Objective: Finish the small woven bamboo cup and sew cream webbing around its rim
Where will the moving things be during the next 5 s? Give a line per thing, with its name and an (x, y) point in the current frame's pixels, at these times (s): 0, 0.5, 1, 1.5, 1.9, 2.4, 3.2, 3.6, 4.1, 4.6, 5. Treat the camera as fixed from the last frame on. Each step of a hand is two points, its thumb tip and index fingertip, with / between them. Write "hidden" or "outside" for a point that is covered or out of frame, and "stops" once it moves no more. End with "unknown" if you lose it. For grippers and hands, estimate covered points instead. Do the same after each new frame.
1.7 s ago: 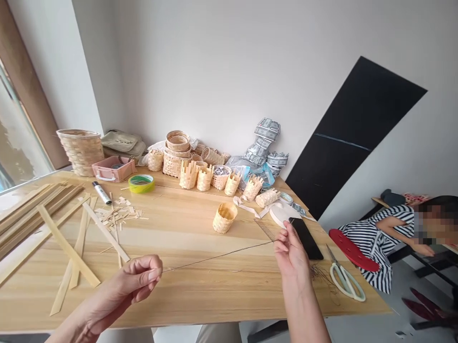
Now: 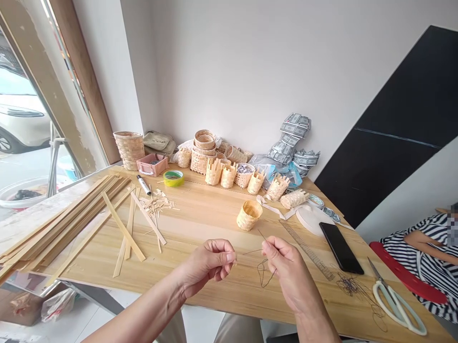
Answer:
needle with dark thread: (262, 265) (284, 271) (297, 282) (252, 268) (249, 267) (248, 260) (237, 261) (218, 261) (240, 271) stops
right hand: (261, 241)/(264, 258) (287, 244)/(292, 262) (288, 252)/(295, 275) (244, 243)/(254, 262) (240, 240)/(247, 259) (241, 241)/(252, 259) (235, 244)/(243, 264) (220, 272)/(219, 288) (245, 257)/(245, 283) (245, 260)/(251, 284) (246, 256)/(251, 280)

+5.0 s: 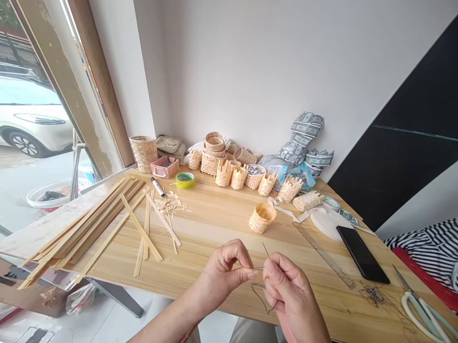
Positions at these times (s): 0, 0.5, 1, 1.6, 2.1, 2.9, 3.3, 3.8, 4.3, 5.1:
needle with dark thread: (263, 276) (254, 268) (252, 267) (272, 272) (270, 271) (242, 275) (255, 276) (254, 281) (254, 279) (253, 275)
left hand: (260, 273)/(246, 276) (252, 268)/(238, 266) (244, 269)/(254, 273) (258, 273)/(258, 273) (256, 275)/(254, 282) (245, 264)/(250, 270) (248, 284)/(262, 285) (252, 278)/(247, 289) (252, 275)/(244, 282) (250, 275)/(242, 282)
right hand: (268, 261)/(273, 285) (259, 263)/(261, 284) (261, 264)/(258, 286) (281, 261)/(284, 279) (281, 257)/(286, 276) (243, 282)/(244, 306) (262, 269)/(263, 294) (261, 270)/(262, 291) (260, 266)/(264, 290) (260, 265)/(264, 287)

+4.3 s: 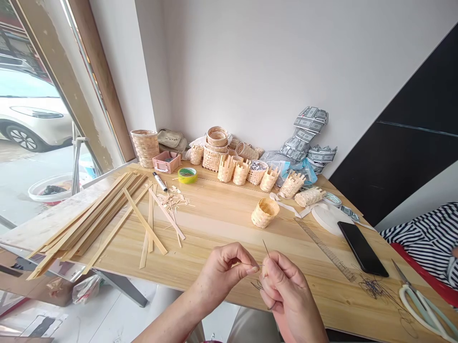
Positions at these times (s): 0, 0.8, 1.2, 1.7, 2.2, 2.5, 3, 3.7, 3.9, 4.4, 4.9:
needle with dark thread: (260, 271) (260, 267) (259, 268) (255, 267) (251, 269) (242, 258) (230, 242) (270, 258) (294, 258) (356, 278) (362, 271)
left hand: (259, 267)/(250, 274) (257, 267)/(249, 274) (257, 271)/(244, 272) (247, 263)/(241, 262) (238, 262)/(241, 269) (233, 257)/(233, 259) (219, 245)/(221, 247) (240, 251)/(237, 257) (275, 257)/(279, 241) (323, 275)/(326, 282) (309, 247)/(312, 256)
right hand: (268, 258)/(270, 281) (268, 257)/(270, 279) (266, 259)/(269, 278) (262, 261)/(264, 281) (263, 266)/(263, 288) (253, 250)/(258, 272) (240, 234)/(245, 250) (276, 245)/(279, 264) (296, 256)/(303, 275) (361, 270)/(354, 289) (401, 262)/(386, 264)

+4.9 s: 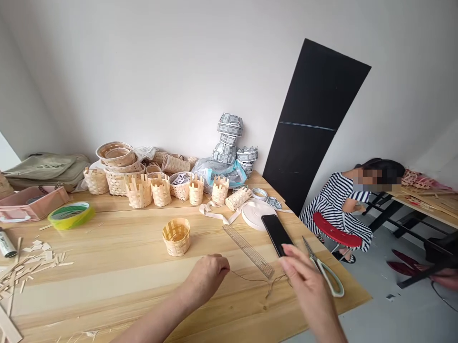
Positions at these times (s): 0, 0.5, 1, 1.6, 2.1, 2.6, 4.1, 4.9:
needle with dark thread: (263, 281) (293, 267) (260, 305) (263, 290) (243, 301) (257, 303) hidden hidden
small woven bamboo cup with spiky unfinished rim: (238, 198) (238, 198) (238, 198) (238, 198) (238, 198) (238, 198) (231, 183) (155, 190)
left hand: (223, 269)/(228, 278) (213, 256)/(219, 246) (251, 275)/(275, 292) (259, 312)/(253, 325) (252, 291)/(242, 267) (193, 279)/(192, 283) (129, 250)/(127, 259) (133, 255)/(144, 239)
right hand: (284, 261)/(279, 264) (335, 256)/(325, 258) (279, 255)/(273, 254) (276, 246)/(271, 248) (254, 248)/(250, 253) (264, 254)/(266, 266) (241, 177)/(243, 178) (185, 190)/(185, 188)

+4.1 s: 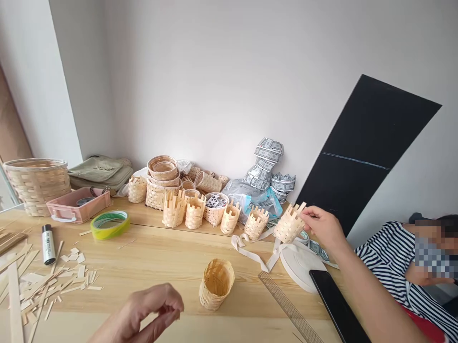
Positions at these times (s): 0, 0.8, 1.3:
small woven bamboo cup with spiky unfinished rim: (290, 224) (206, 219) (208, 218)
left hand: (180, 303)/(175, 317) (173, 301)/(187, 280) (208, 258)/(220, 260)
right hand: (296, 216)/(298, 217) (229, 219)/(228, 216) (255, 243)/(257, 243)

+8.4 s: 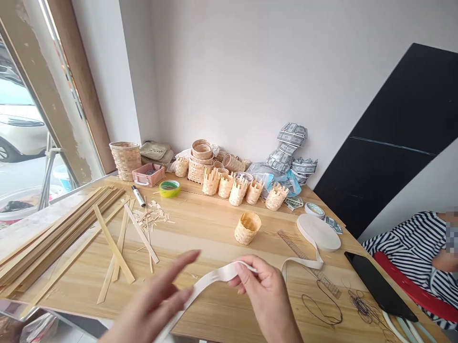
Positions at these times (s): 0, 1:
left hand: (184, 293)/(190, 256) (249, 228)/(251, 230)
right hand: (237, 261)/(230, 266) (265, 227)/(263, 232)

